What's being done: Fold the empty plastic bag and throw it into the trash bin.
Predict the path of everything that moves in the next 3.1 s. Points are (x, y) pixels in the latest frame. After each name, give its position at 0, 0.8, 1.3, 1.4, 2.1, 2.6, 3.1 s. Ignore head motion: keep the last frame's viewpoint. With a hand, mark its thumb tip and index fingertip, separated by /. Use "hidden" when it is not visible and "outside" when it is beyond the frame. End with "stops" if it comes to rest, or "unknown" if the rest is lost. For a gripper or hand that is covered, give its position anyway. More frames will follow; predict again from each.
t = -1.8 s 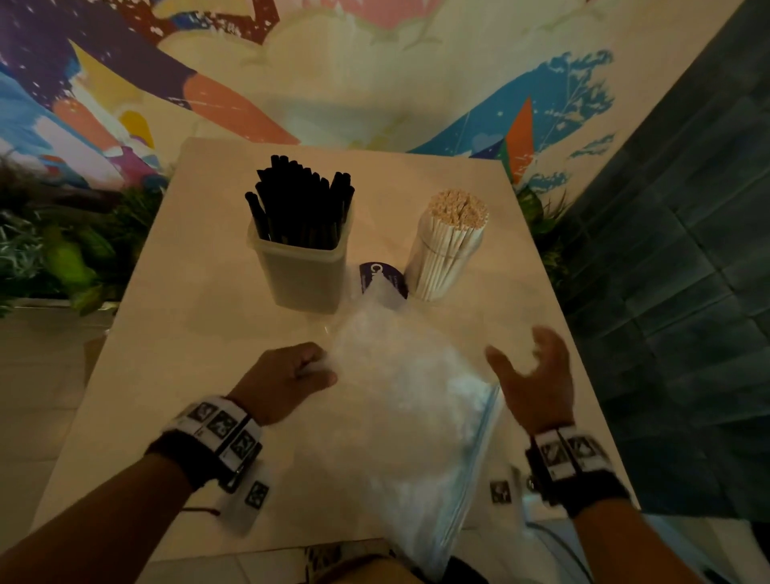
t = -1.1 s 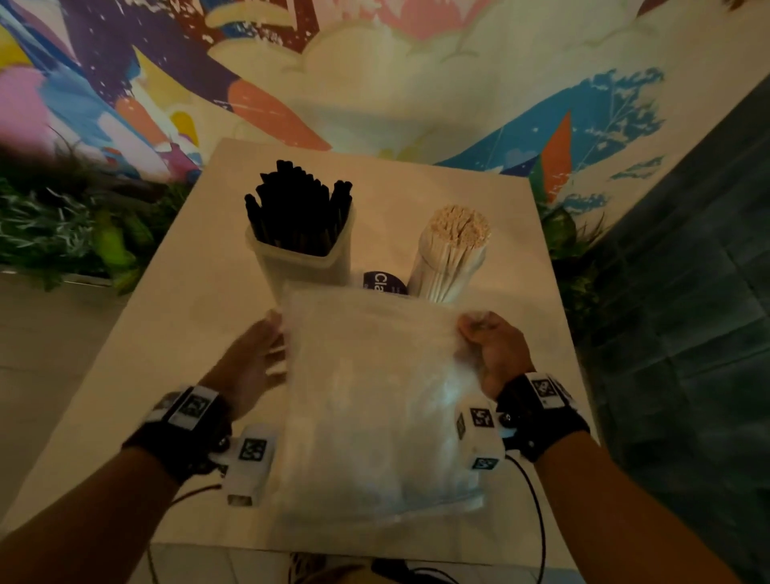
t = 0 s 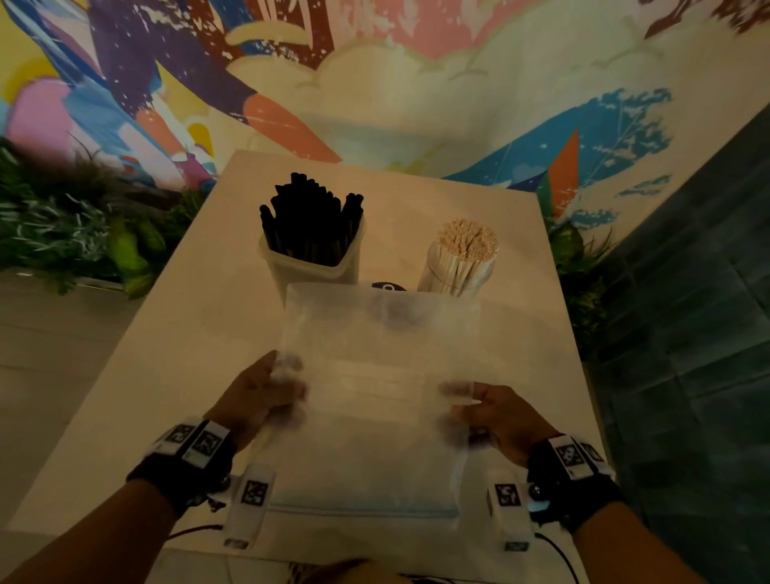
clear plastic zip bag: (373, 400) (392, 450) (398, 429) (386, 406) (386, 401) (374, 435) (387, 422)
left hand: (300, 388)/(300, 369) (305, 414)/(305, 388) (373, 394)/(372, 354) (369, 374)/(368, 359) (370, 380)/(369, 364) (334, 357)/(356, 356) (367, 418)/(378, 368)
right hand: (453, 407)/(440, 391) (469, 369)/(460, 367) (454, 365)/(417, 342) (464, 344)/(445, 312) (417, 380)/(410, 369) (426, 389)/(424, 375) (420, 370)/(426, 360)

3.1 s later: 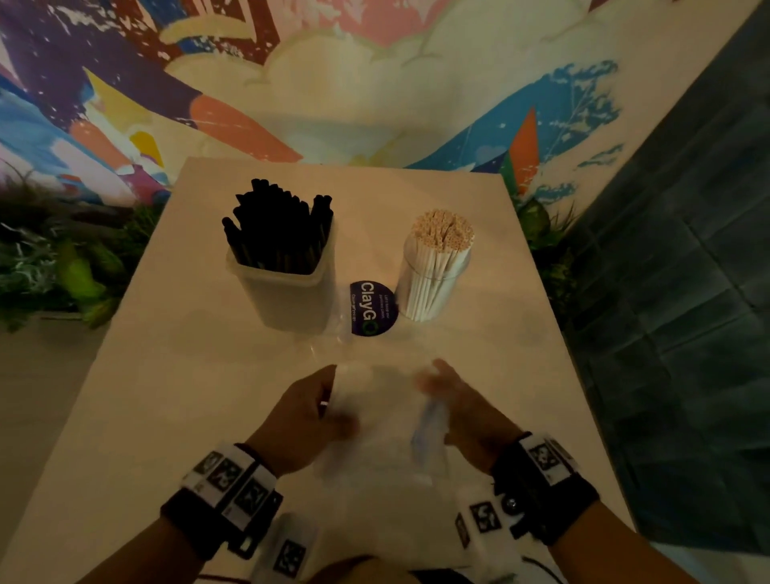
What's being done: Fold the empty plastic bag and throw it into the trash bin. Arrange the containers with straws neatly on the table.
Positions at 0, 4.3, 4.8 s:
clear round jar of pale straws: (434, 265) (434, 265) (426, 250)
left hand: (364, 427)/(369, 374) (251, 327)/(222, 252) (286, 296)/(260, 240)
right hand: (412, 371)/(416, 357) (481, 301)/(497, 270) (406, 284)/(451, 237)

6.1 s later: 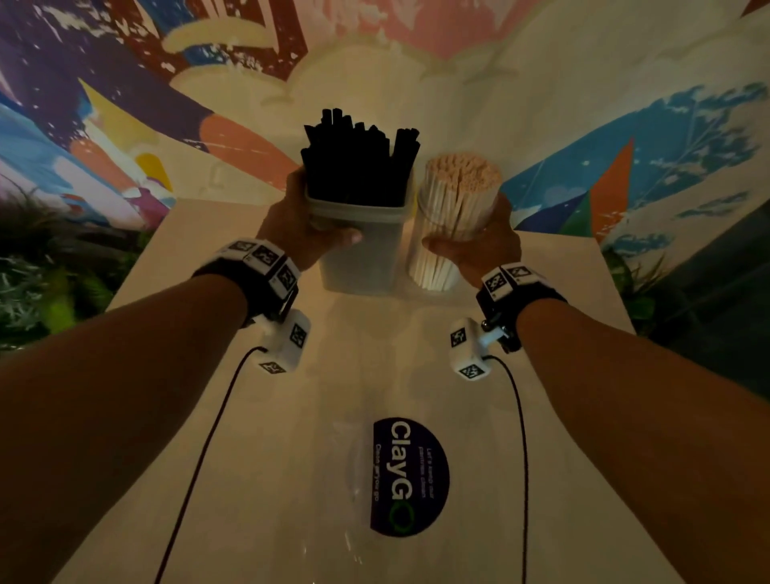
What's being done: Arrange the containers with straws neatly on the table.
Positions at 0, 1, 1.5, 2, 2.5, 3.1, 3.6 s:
square container of black straws: (360, 211) (359, 184) stops
clear round jar of pale straws: (451, 220) (446, 198) (455, 200) (458, 201) (463, 202) stops
left hand: (355, 237)/(314, 171) (363, 180)/(320, 130) (352, 180)/(309, 138) (351, 179)/(310, 141) (352, 175)/(314, 145) (349, 175)/(313, 127) (353, 175)/(304, 134)
right hand: (428, 239)/(496, 191) (426, 215)/(483, 174) (432, 218)/(492, 177) (434, 215)/(496, 180) (439, 218)/(497, 183) (444, 226)/(493, 191) (446, 229)/(498, 191)

